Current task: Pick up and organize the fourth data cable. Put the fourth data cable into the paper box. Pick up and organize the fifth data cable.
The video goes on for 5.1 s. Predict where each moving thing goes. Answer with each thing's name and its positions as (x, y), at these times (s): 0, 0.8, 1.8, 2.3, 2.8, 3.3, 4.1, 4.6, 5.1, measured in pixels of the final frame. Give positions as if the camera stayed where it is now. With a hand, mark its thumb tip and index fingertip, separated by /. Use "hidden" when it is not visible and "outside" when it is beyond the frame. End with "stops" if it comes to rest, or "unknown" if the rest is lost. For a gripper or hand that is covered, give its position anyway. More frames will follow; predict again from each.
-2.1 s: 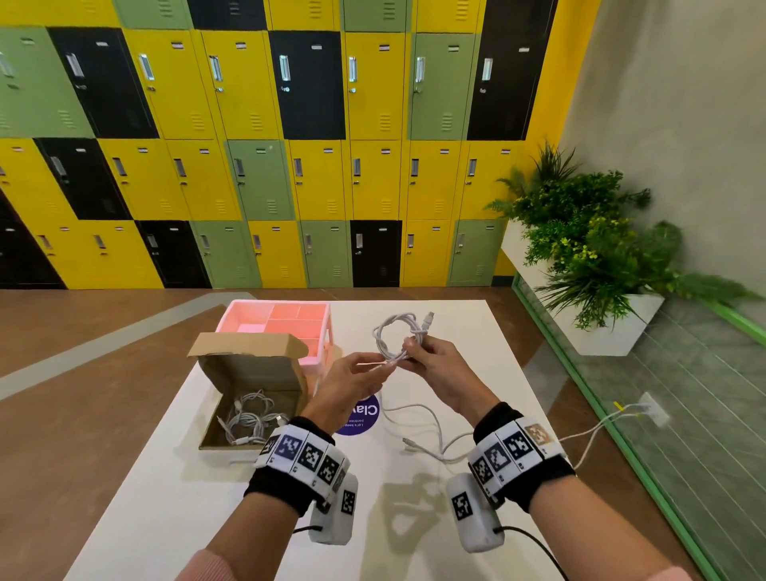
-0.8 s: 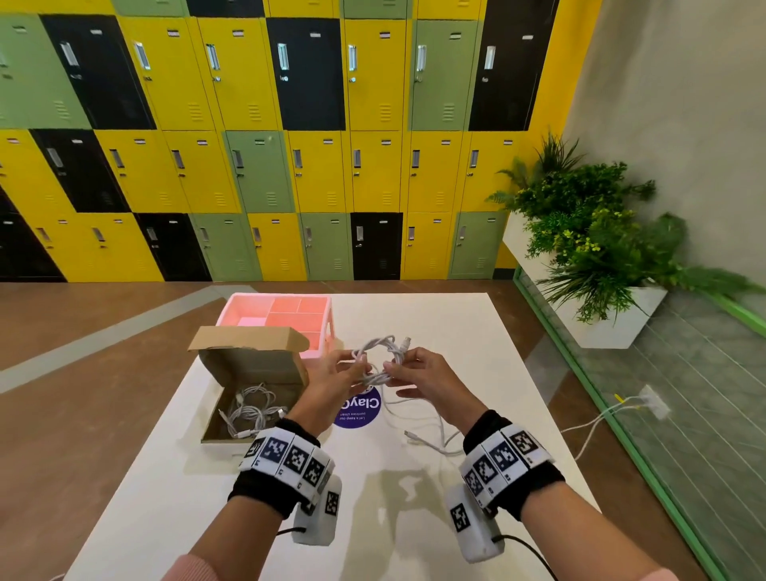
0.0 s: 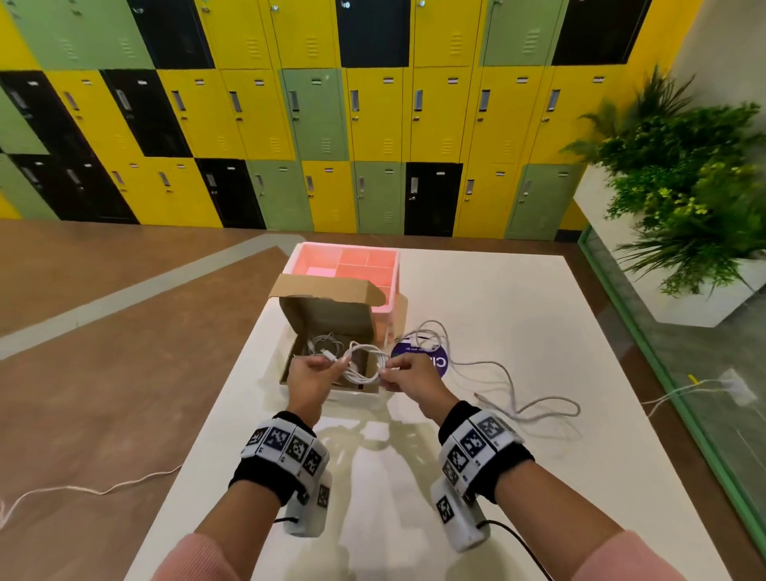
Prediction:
coiled white data cable: (363, 363) (341, 342) (343, 347) (343, 347) (343, 347) hidden hidden hidden hidden
light grey data cable: (497, 371) (497, 371) (458, 367) (505, 380) (496, 355) (490, 314) (536, 303) (472, 313) (502, 372)
left hand: (351, 358)/(339, 373) (327, 348)/(322, 339) (431, 363)/(429, 368) (536, 414)/(525, 417) (547, 399)/(540, 405) (500, 272)/(514, 309) (475, 288)/(473, 327) (475, 255)/(489, 222) (454, 280)/(466, 257)
right hand: (379, 373)/(382, 372) (361, 353)/(362, 346) (468, 367)/(457, 365) (544, 399)/(546, 395) (533, 352)/(535, 338) (528, 299)/(520, 295) (573, 239)/(567, 236) (485, 313)/(473, 311) (466, 331)/(470, 336)

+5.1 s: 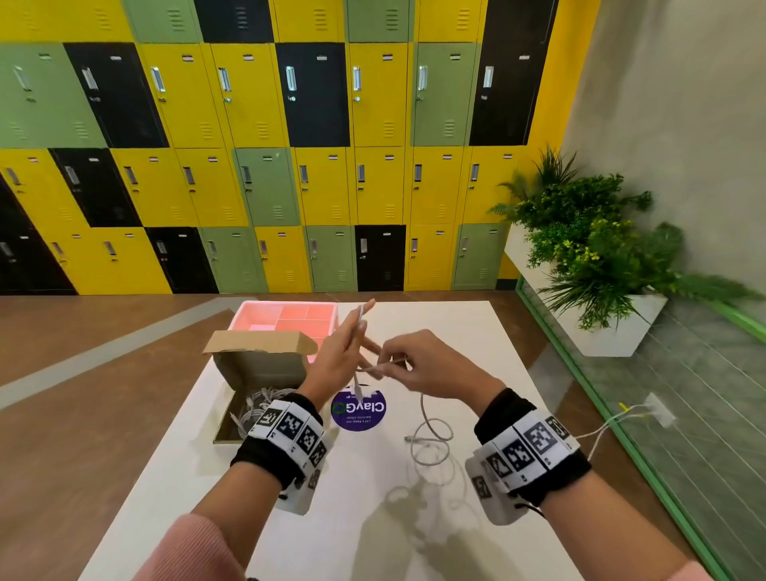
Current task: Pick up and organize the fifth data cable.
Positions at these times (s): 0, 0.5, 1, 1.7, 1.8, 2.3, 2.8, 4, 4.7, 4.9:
light grey data cable: (421, 405) (433, 395) (420, 388) (414, 380) (418, 380) (429, 425) (428, 388) (385, 338) (382, 371) (386, 366)
left hand: (366, 323)/(377, 303) (372, 307)/(392, 358) (376, 313)/(380, 347) (366, 308)/(369, 336) (361, 304)/(373, 325) (363, 306)/(383, 305) (384, 334)/(393, 356) (360, 302)/(389, 303) (374, 349)/(379, 347) (384, 355)/(396, 367)
right hand: (376, 366)/(382, 371) (392, 332)/(397, 340) (396, 315)/(401, 338) (402, 313)/(394, 329) (409, 319)/(400, 333) (380, 371)/(380, 388) (384, 347)/(395, 347) (397, 353)/(390, 373) (388, 364)/(395, 368) (384, 361)/(397, 356)

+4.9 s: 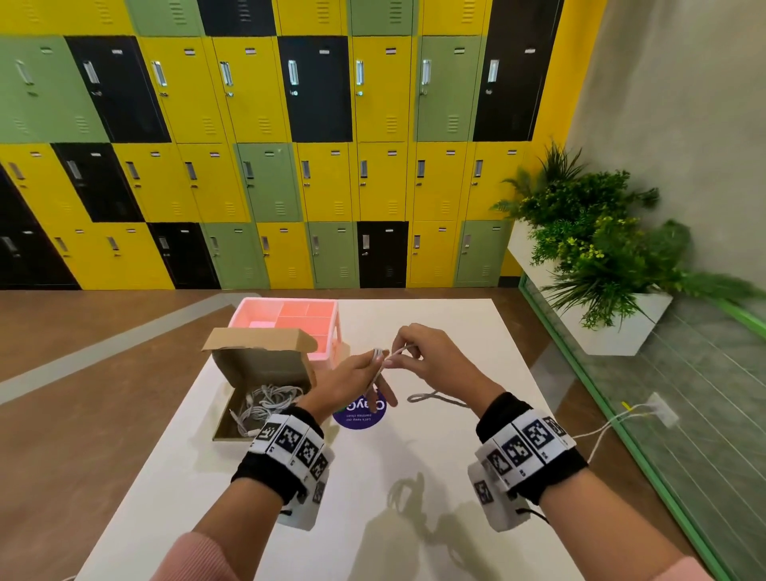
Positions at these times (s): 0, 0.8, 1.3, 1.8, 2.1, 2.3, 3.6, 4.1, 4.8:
light grey data cable: (385, 365) (384, 362) (385, 339) (375, 333) (381, 339) (382, 345) (389, 349) (376, 342) (371, 356)
left hand: (384, 354)/(396, 367) (369, 327)/(367, 352) (356, 310)/(359, 337) (343, 299)/(341, 328) (359, 308)/(346, 333) (376, 319)/(360, 339) (372, 323)/(362, 353) (357, 314)/(360, 346) (355, 339)/(366, 350)
right hand: (383, 360)/(397, 355) (395, 333)/(394, 362) (394, 339)/(390, 345) (395, 382)/(410, 379) (438, 346)/(440, 361) (439, 346)/(429, 370) (376, 376)/(376, 375) (378, 370)/(398, 355) (408, 285)/(414, 275)

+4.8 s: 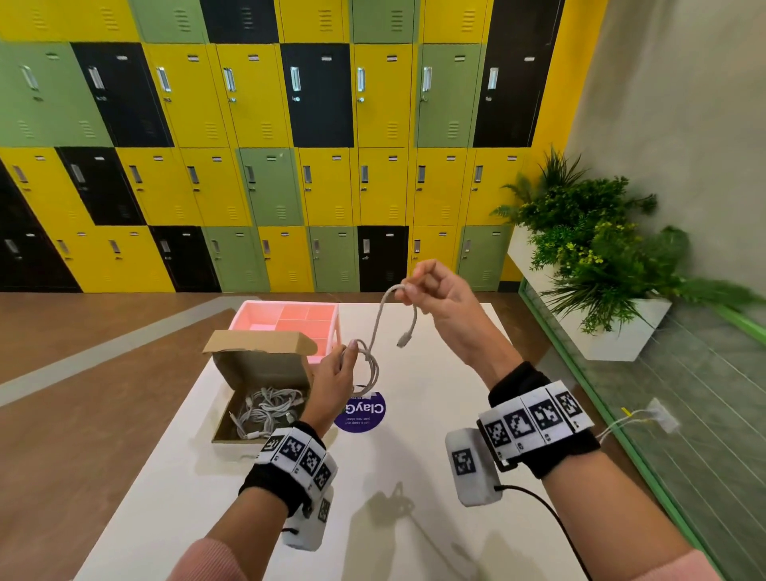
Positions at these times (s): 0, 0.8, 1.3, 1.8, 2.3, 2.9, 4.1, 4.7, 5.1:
light grey data cable: (370, 358) (372, 373) (379, 383) (385, 365) (387, 367) (377, 361) (315, 351) (322, 359) (337, 356)
left hand: (354, 342)/(365, 353) (356, 356)/(361, 368) (389, 373)/(385, 374) (389, 346)/(391, 357) (397, 346)/(396, 356) (382, 344)/(376, 357) (303, 323)/(307, 335) (313, 335)/(316, 344) (321, 338)/(331, 340)
right hand: (407, 289)/(412, 279) (470, 276)/(479, 270) (487, 300)/(496, 298) (434, 334)/(437, 333) (403, 353)/(406, 346) (378, 375)/(380, 356) (407, 394)/(390, 386) (435, 354)/(425, 353) (451, 334)/(443, 335)

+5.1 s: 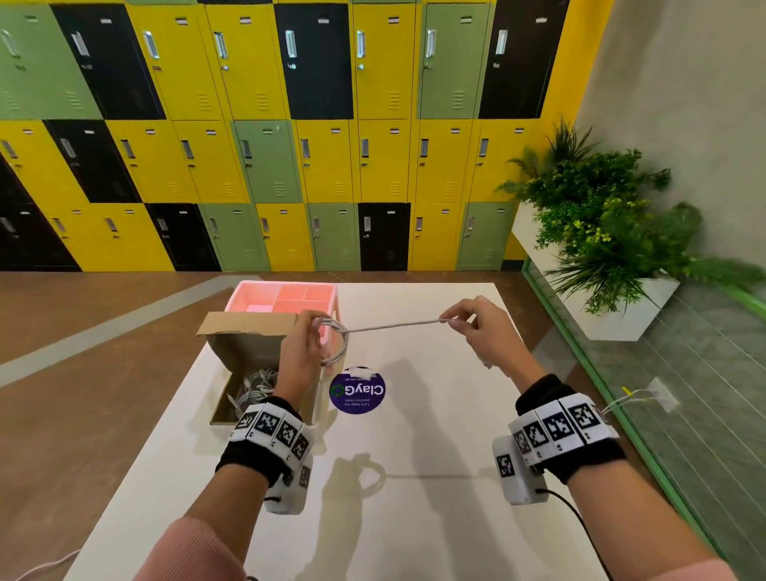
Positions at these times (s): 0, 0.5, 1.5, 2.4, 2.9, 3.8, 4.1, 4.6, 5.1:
light grey data cable: (334, 339) (366, 327) (382, 328) (388, 348) (356, 345) (367, 362) (377, 368) (357, 354) (366, 333)
left hand: (317, 320)/(327, 322) (368, 309)/(368, 305) (392, 312)/(383, 306) (386, 322)/(380, 325) (339, 323)/(340, 323) (356, 349)/(371, 336) (377, 354)/(384, 345) (334, 346)/(344, 343) (348, 315)/(365, 323)
right hand: (452, 317)/(444, 318) (450, 324)/(446, 325) (399, 333)/(403, 325) (390, 364)/(389, 356) (413, 367)/(399, 367) (428, 334)/(422, 337) (434, 323)/(425, 324) (434, 334)/(425, 334) (428, 341)/(428, 359)

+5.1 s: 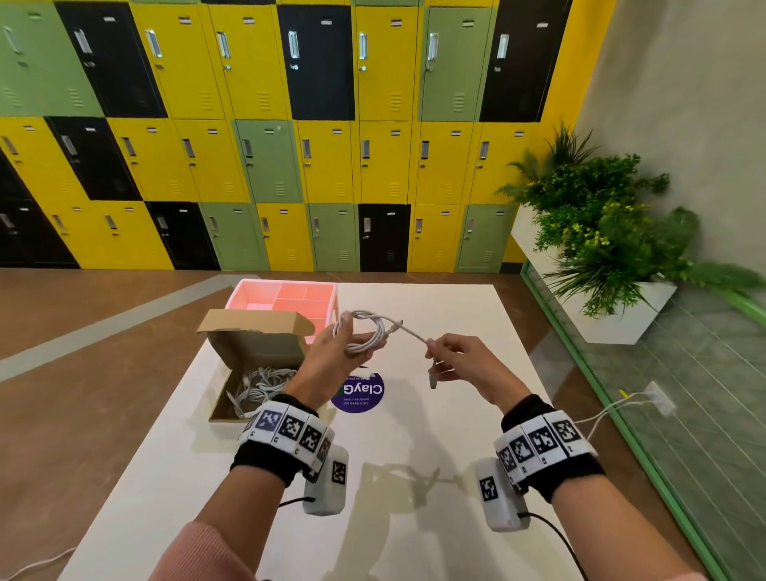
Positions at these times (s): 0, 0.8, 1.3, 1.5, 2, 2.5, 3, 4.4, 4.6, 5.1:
light grey data cable: (366, 332) (377, 334) (389, 344) (388, 339) (388, 353) (387, 366) (375, 362) (374, 364) (371, 360) (385, 357)
left hand: (349, 314)/(366, 322) (397, 341)/(376, 330) (377, 341)/(373, 344) (372, 332)/(369, 338) (374, 348)/(379, 324) (390, 337)/(393, 337) (371, 331)/(372, 337) (376, 347)/(381, 348) (374, 341)/(377, 344) (389, 354)/(374, 348)
right hand: (428, 340)/(428, 358) (396, 339)/(364, 345) (396, 340)/(384, 343) (394, 336)/(383, 343) (385, 359)/(389, 364) (398, 388)/(387, 372) (387, 374)/(404, 348) (408, 356)/(399, 355) (395, 363)/(376, 358) (395, 358)/(394, 350)

